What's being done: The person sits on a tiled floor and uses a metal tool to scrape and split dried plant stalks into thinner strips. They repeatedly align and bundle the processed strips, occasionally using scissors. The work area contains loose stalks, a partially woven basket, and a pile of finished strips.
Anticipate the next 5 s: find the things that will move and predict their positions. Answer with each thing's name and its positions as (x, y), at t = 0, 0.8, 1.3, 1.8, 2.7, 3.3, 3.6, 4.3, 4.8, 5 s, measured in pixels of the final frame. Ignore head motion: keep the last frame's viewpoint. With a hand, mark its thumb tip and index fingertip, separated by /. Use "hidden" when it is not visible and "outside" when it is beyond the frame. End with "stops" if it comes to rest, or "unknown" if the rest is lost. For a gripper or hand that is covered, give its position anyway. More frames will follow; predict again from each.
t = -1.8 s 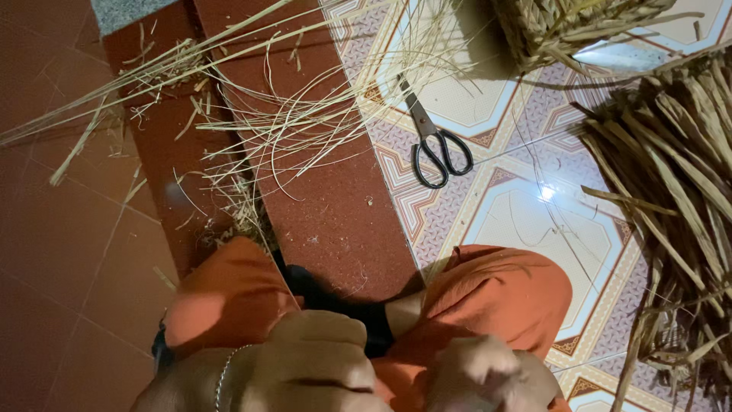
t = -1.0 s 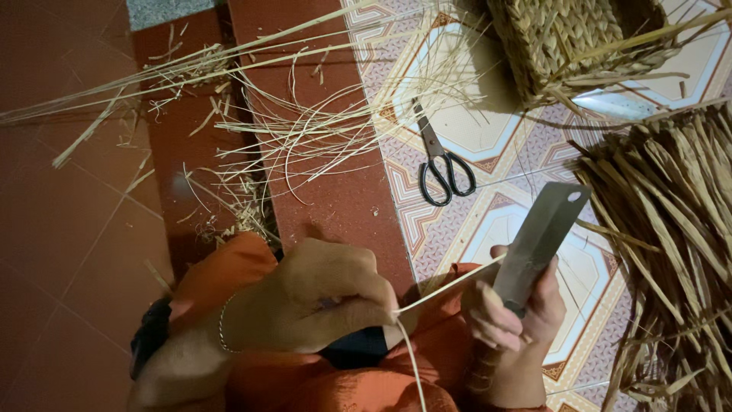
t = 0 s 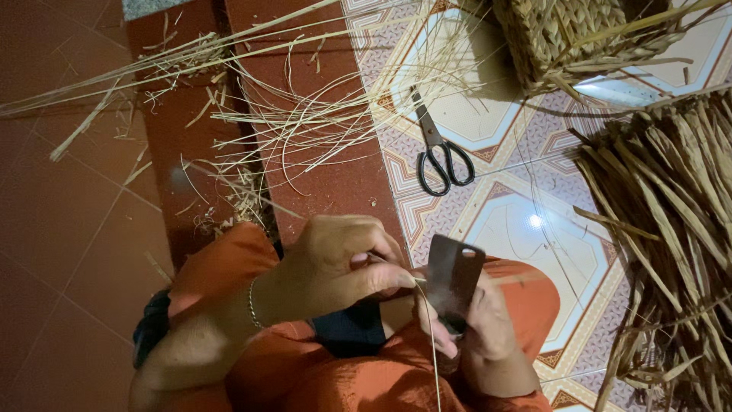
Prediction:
cleaver knife with wooden handle: (451, 300) (483, 237) (477, 218) (490, 204) (437, 221) (445, 208) (450, 197) (461, 179) (432, 195) (416, 196)
single long thin pale strip: (420, 285) (414, 225) (418, 206) (418, 190) (412, 189) (407, 173) (402, 161) (399, 154) stops
left hand: (405, 280)/(388, 269) (395, 223)/(395, 223) (400, 216)/(399, 208) (393, 193)/(392, 193) (402, 193)/(395, 187) (387, 174)/(391, 172) (383, 166)/(385, 164) (375, 161)/(378, 159) (383, 154)/(385, 152) (387, 160)/(385, 159)
right hand: (482, 296)/(422, 275) (520, 208)/(466, 201) (507, 181)/(462, 174) (523, 167)/(480, 160) (460, 201)/(427, 203) (466, 172)/(423, 176) (470, 158)/(431, 164) (481, 140)/(450, 150) (454, 161)/(411, 150) (424, 162)/(397, 170)

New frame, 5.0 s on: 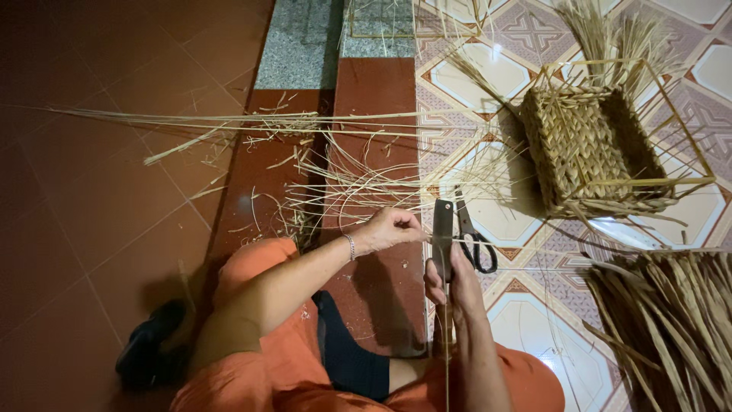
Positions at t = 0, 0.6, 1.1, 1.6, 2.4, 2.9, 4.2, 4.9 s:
cleaver knife with wooden handle: (443, 269) (452, 269) (453, 265) (456, 265) (456, 298) hidden (506, 274) (512, 276)
single long thin pale strip: (431, 237) (429, 232) (427, 231) (426, 229) (437, 271) (520, 328) (450, 267) (457, 268)
left hand: (421, 237)/(420, 236) (416, 236)/(418, 234) (410, 234)/(412, 232) (405, 230)/(406, 229) (434, 260)/(434, 262) (408, 291)/(413, 279) (436, 264)/(430, 263) (435, 258)/(438, 251)
right hand: (457, 243)/(431, 244) (463, 240)/(438, 243) (463, 236)/(440, 240) (472, 238)/(445, 239) (477, 280)/(433, 281) (478, 361)/(421, 354) (535, 260)/(493, 244) (542, 259)/(504, 240)

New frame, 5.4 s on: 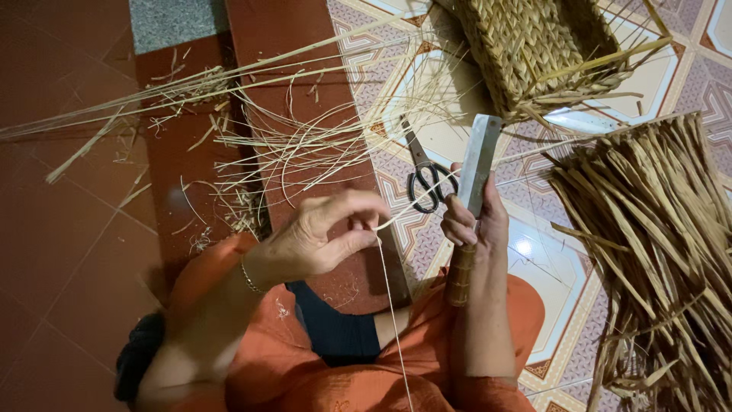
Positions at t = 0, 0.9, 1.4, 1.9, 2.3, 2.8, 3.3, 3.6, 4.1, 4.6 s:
cleaver knife with wooden handle: (470, 208) (456, 202) (425, 207) (382, 233) (404, 212) (378, 225) (371, 228) (373, 229) (415, 215) (468, 200)
single long thin pale strip: (400, 214) (384, 182) (381, 189) (368, 199) (345, 202) (342, 203) (345, 214) (353, 208) (352, 193) (319, 181)
left hand: (378, 239)/(387, 223) (340, 179)/(348, 170) (348, 202)/(348, 203) (333, 219)/(341, 216) (282, 233)/(287, 234) (333, 232)/(334, 194) (338, 204)/(342, 203) (347, 210)/(349, 204) (312, 200)/(317, 198) (256, 188)/(263, 183)
right hand: (497, 174)/(456, 166) (480, 168)/(438, 168) (439, 176)/(408, 171) (379, 213)/(360, 205) (407, 187)/(391, 185) (378, 203)/(362, 191) (372, 209)/(353, 195) (375, 211)/(355, 192) (423, 194)/(403, 199) (484, 178)/(456, 167)

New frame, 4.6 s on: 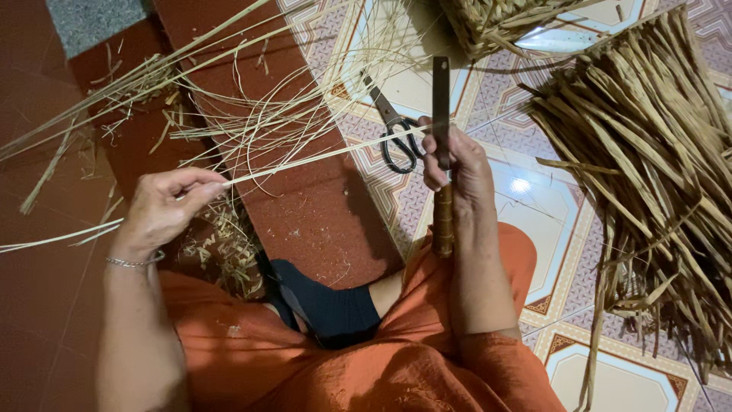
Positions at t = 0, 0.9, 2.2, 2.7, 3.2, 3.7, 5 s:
cleaver knife with wooden handle: (441, 158) (419, 179) (473, 142) (427, 166) (382, 212) (430, 163) (432, 159)
single long thin pale strip: (280, 168) (239, 150) (276, 162) (276, 156) (331, 175) (299, 172) (90, 132)
left hand: (218, 188)/(225, 181) (225, 168)/(227, 161) (234, 181)/(237, 170) (259, 175)/(266, 171) (314, 185)/(321, 183) (262, 188)/(268, 181) (53, 142)/(44, 135)
right hand: (453, 131)/(425, 124) (422, 153)/(400, 119) (489, 114)/(469, 101) (435, 151)/(415, 121) (371, 176)/(357, 172) (442, 141)/(416, 126) (448, 147)/(416, 118)

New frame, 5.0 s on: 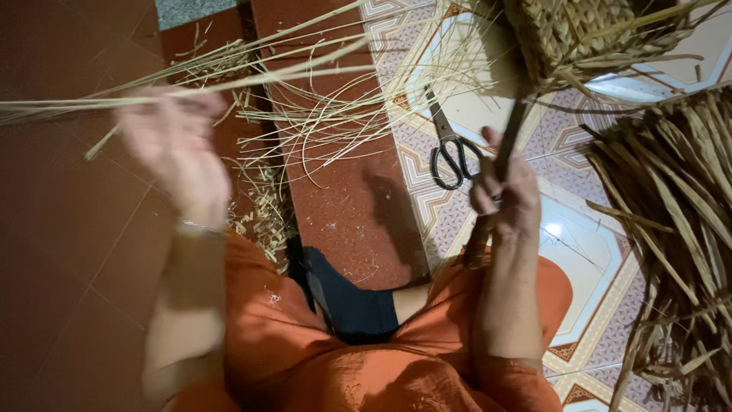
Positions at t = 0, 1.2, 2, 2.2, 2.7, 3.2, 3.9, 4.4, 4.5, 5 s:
cleaver knife with wooden handle: (498, 177) (449, 219) (504, 187) (528, 179) (429, 193) (428, 207) stops
single long thin pale strip: (194, 92) (403, 151) (372, 148) (345, 143) (323, 119) (343, 151) (370, 168) (348, 114) (345, 105) hidden
bunch of thin pale split strips: (343, 114) (343, 114) (343, 114) (343, 114) (343, 114) (343, 114) (343, 114) (343, 114) (343, 114) (343, 83)
left hand: (165, 94)/(158, 87) (390, 157)/(395, 154) (346, 152)/(351, 145) (326, 146)/(330, 144) (320, 125)/(321, 120) (354, 154)/(354, 151) (364, 173)/(366, 170) (353, 111)/(355, 113) (357, 104)/(356, 106) (394, 111)/(363, 47)
right hand: (516, 168)/(486, 135) (445, 182)/(434, 155) (524, 161)/(513, 134) (553, 157)/(545, 132) (427, 174)/(441, 153) (421, 179)/(436, 162) (490, 147)/(477, 138) (459, 149)/(467, 140) (452, 151)/(464, 141) (446, 159)/(459, 134)

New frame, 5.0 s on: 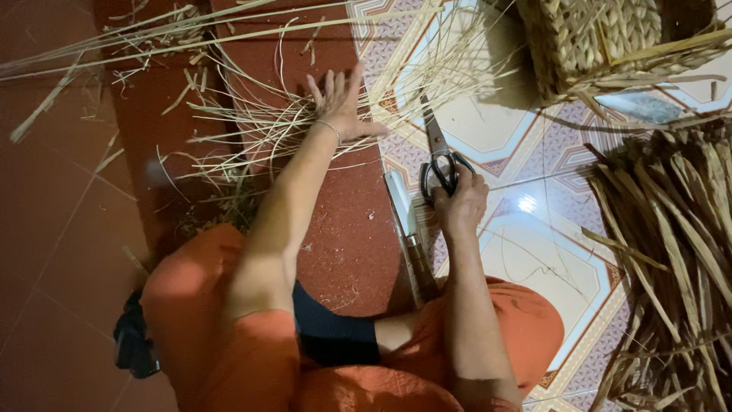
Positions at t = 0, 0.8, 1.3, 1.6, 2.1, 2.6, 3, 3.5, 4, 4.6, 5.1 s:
bunch of thin pale split strips: (340, 118) (331, 137) (398, 206) (414, 212) (447, 229) (491, 245) (394, 224) (277, 193) (262, 187) (255, 175) (269, 194)
left hand: (390, 136)/(359, 59) (347, 127)/(350, 119) (415, 188)/(416, 187) (397, 180)/(391, 180) (378, 154)/(365, 149) (450, 275)/(443, 238) (394, 185)/(406, 193) (283, 158)/(298, 165) (296, 151)/(300, 151) (294, 146)/(297, 143) (297, 153)/(311, 140)
right hand: (440, 192)/(457, 168) (479, 192)/(489, 178) (497, 193)/(472, 176) (535, 194)/(512, 197) (580, 221)/(558, 212) (568, 227)/(543, 210) (486, 235)/(464, 206) (518, 227)/(493, 209) (509, 232)/(497, 222) (731, 332)/outside (518, 252)/(512, 234)

